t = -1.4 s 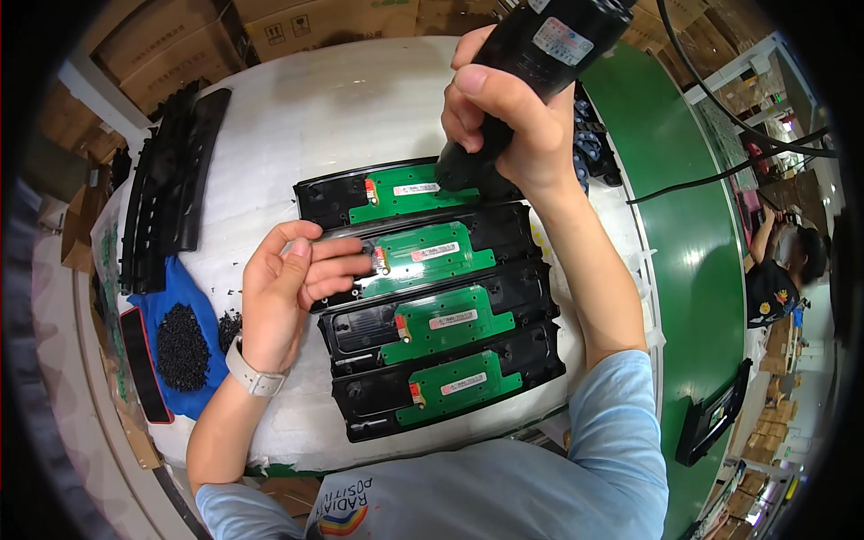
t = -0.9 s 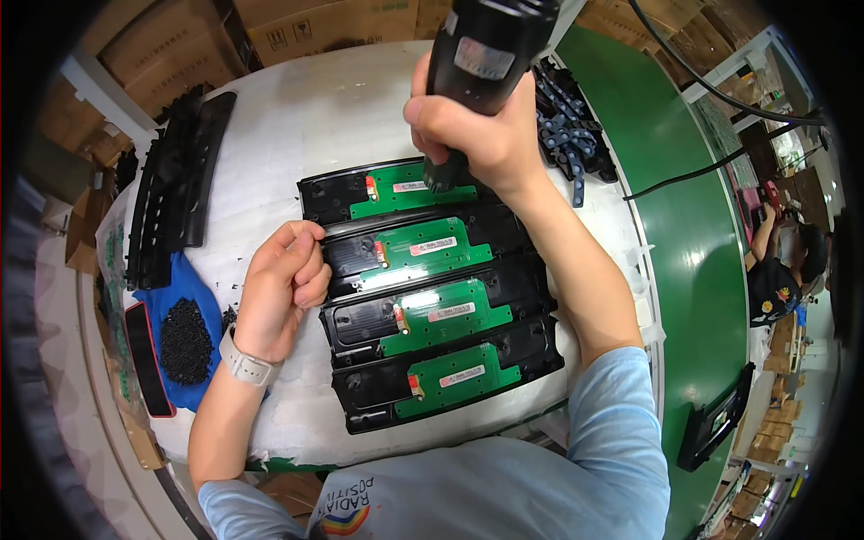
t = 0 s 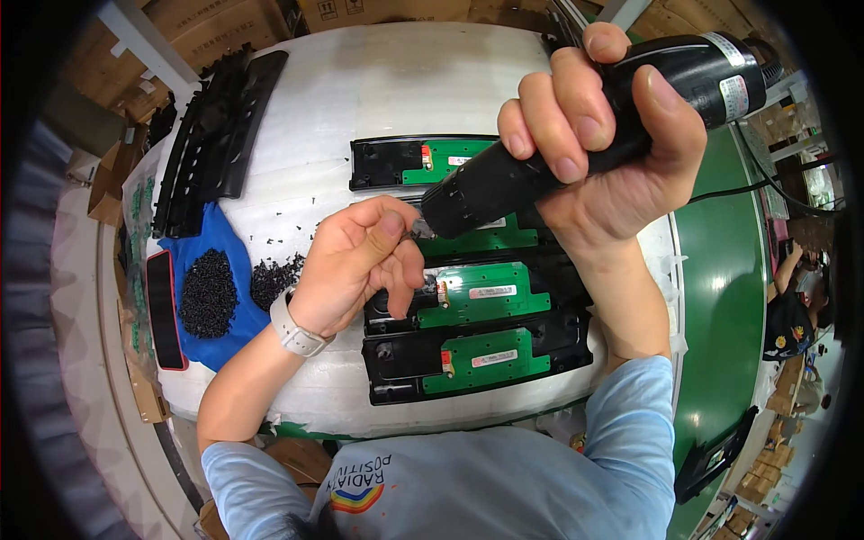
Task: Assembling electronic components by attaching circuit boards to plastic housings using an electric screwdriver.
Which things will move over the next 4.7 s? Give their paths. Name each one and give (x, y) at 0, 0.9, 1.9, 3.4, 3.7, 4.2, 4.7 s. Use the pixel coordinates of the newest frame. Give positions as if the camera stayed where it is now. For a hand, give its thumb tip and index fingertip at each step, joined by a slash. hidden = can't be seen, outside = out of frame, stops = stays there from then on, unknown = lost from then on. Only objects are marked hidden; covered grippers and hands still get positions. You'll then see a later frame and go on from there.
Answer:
black electric screwdriver: (601, 124) (582, 129) (587, 97) (627, 139) (613, 145) (611, 50) (582, 52)
left hand: (387, 206)/(418, 222) (398, 216)/(428, 242) (360, 193)/(376, 214) (411, 244)/(412, 247) (415, 251)/(415, 251) (406, 212)/(389, 156) (404, 222)/(396, 169)
right hand: (671, 90)/(589, 39) (659, 105)/(587, 60) (501, 137)/(509, 111) (722, 148)/(641, 73) (708, 138)/(630, 79) (587, 15)/(569, 9) (550, 24)/(545, 33)

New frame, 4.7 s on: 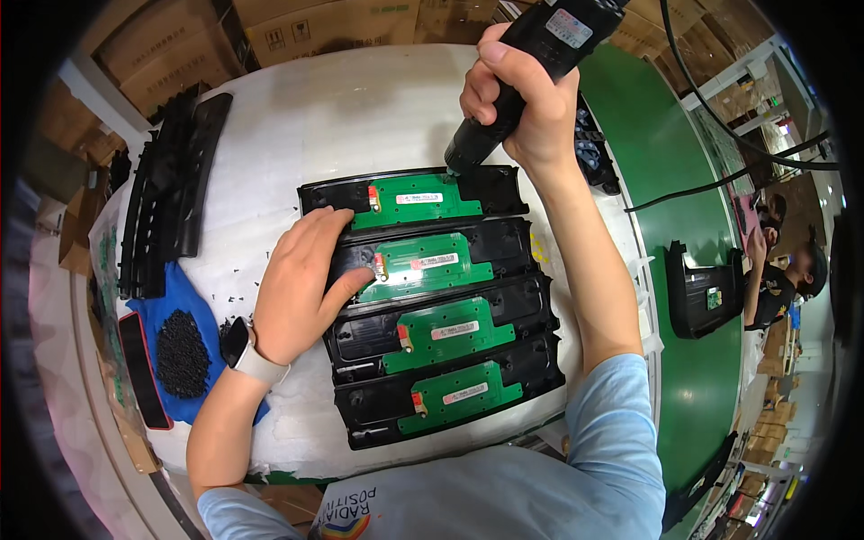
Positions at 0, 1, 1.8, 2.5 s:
black electric screwdriver: (527, 74) (543, 129) (541, 132) (543, 171)
left hand: (359, 270)/(345, 216) (265, 348)/(242, 309) (210, 261)/(228, 250) (330, 277)/(349, 281)
right hand: (491, 48)/(485, 58) (550, 86)/(499, 66) (524, 96)/(471, 67) (664, 87)/(537, 27)

